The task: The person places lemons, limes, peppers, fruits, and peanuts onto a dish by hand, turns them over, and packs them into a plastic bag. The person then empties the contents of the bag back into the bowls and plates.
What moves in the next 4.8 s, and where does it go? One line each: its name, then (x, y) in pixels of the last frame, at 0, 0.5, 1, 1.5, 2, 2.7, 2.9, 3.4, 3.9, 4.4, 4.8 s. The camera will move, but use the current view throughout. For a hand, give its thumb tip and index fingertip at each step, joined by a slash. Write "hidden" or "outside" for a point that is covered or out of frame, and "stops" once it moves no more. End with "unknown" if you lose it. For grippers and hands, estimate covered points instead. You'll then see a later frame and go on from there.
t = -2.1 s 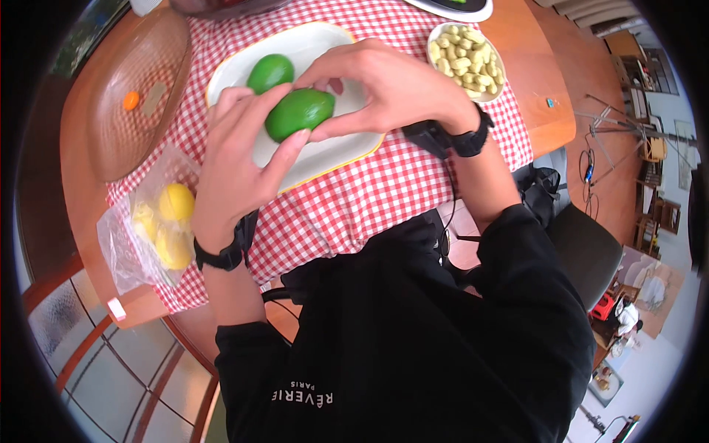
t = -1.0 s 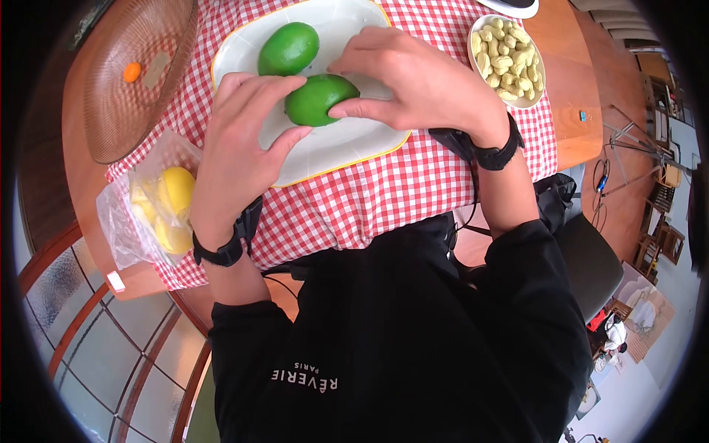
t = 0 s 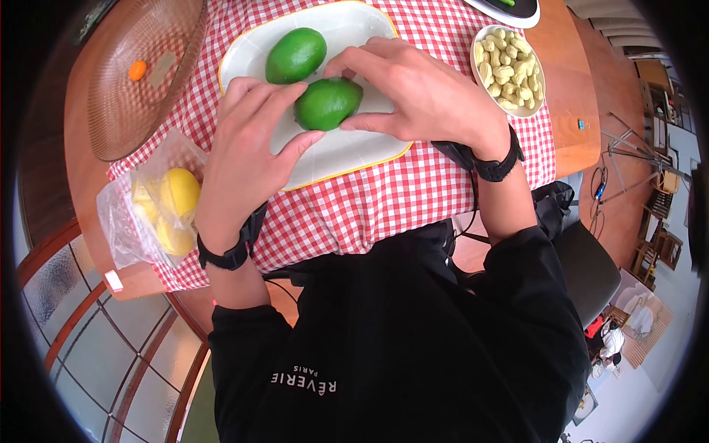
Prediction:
green lime: (328, 104) (328, 100) (331, 105) (345, 98) (335, 97) (334, 112) (346, 112) (340, 101) (335, 107) (332, 103) (328, 103)
left hand: (309, 136)/(306, 86) (306, 130)/(298, 95) (304, 127)/(298, 111) (310, 133)/(313, 115) (302, 129)/(305, 114) (311, 137)/(318, 96) (313, 143)/(317, 102) (310, 133)/(310, 96) (311, 135)/(309, 96) (311, 135)/(307, 89) (309, 135)/(299, 86)
right hand: (346, 118)/(339, 76) (346, 120)/(338, 76) (342, 125)/(325, 81) (367, 113)/(348, 70) (352, 114)/(332, 69) (352, 140)/(329, 88) (350, 141)/(332, 93) (365, 119)/(355, 75) (353, 125)/(331, 72) (348, 124)/(328, 77) (344, 121)/(338, 81)

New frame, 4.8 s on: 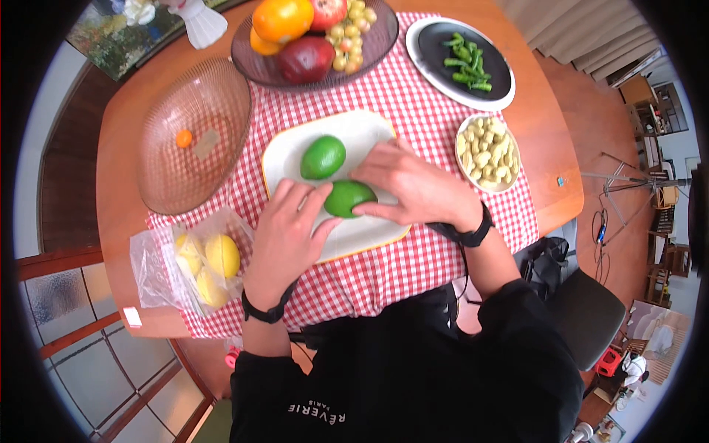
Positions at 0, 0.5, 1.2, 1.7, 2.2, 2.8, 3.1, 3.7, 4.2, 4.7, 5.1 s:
right hand: (360, 213)/(355, 183) (360, 213)/(341, 178) (363, 211)/(338, 180) (365, 212)/(339, 181) (365, 212)/(339, 181) (362, 214)/(348, 176) (361, 210)/(352, 171) (362, 213)/(344, 178) (377, 206)/(359, 176) (370, 209)/(353, 179) (368, 210)/(348, 178)

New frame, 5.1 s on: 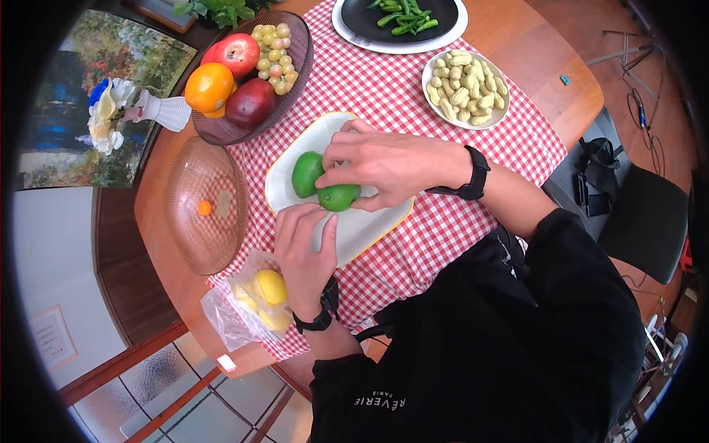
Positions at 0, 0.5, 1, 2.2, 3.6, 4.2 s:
left hand: (333, 222)/(325, 211) (332, 221)/(322, 204) (333, 224)/(323, 213) (330, 221)/(322, 201) (328, 220)/(318, 197) (331, 218)/(326, 196)

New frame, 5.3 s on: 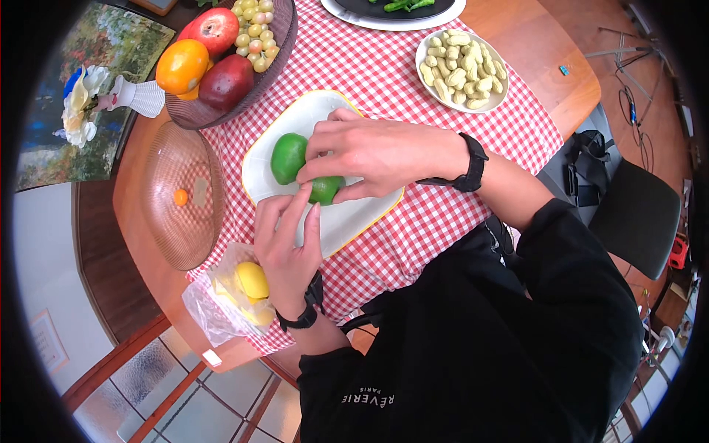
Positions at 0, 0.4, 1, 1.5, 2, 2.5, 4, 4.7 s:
left hand: (315, 209)/(310, 184) (313, 209)/(308, 188) (313, 209)/(309, 188) (314, 208)/(310, 188) (313, 208)/(309, 188) (310, 208)/(308, 188) (306, 205)/(299, 193) (311, 208)/(304, 193)

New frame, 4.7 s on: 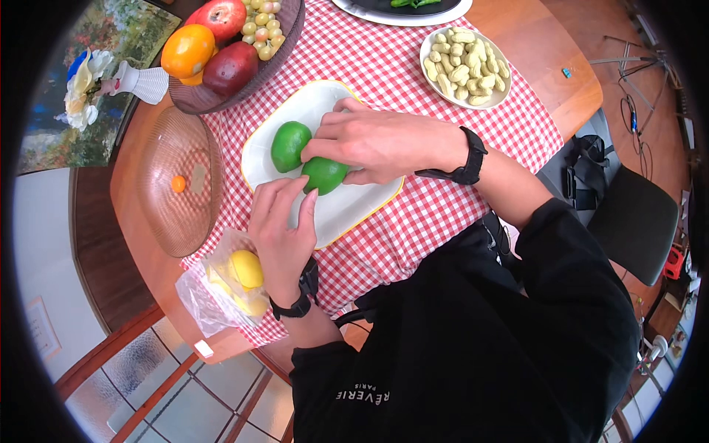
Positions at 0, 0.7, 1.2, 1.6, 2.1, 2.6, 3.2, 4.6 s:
green lime: (325, 174) (320, 169) (320, 174) (319, 178) (322, 178) (315, 171) (303, 166) (266, 300)
left hand: (310, 195)/(304, 180) (305, 192)/(293, 173) (319, 196)/(308, 158) (322, 199)/(304, 165) (323, 199)/(303, 172) (320, 200)/(291, 166) (263, 282)/(256, 291) (298, 308)/(294, 315)
right hand: (347, 177)/(313, 159) (344, 180)/(311, 164) (333, 189)/(301, 157) (337, 188)/(307, 156) (344, 189)/(314, 166) (336, 183)/(309, 155) (326, 180)/(295, 147) (289, 289)/(271, 286)

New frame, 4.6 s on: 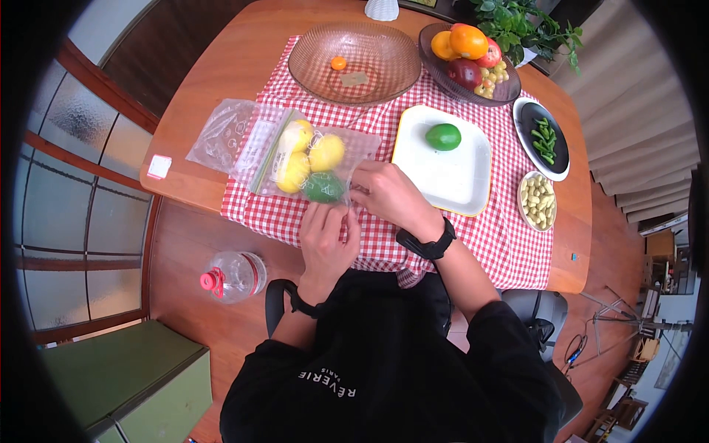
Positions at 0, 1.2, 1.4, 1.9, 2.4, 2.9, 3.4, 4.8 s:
green lime: (443, 136) (443, 136) (444, 141) (442, 154) (445, 162) stops
left hand: (349, 213)/(346, 212) (450, 135)/(452, 121) (441, 157)/(456, 131) (438, 163)/(448, 137) (440, 172)/(451, 145) stops
right hand: (356, 196)/(347, 180) (464, 165)/(468, 136) (463, 168)/(468, 140) (460, 166)/(463, 143) (457, 171)/(464, 153) (459, 169)/(464, 148) (459, 166)/(467, 142) (459, 175)/(462, 153)

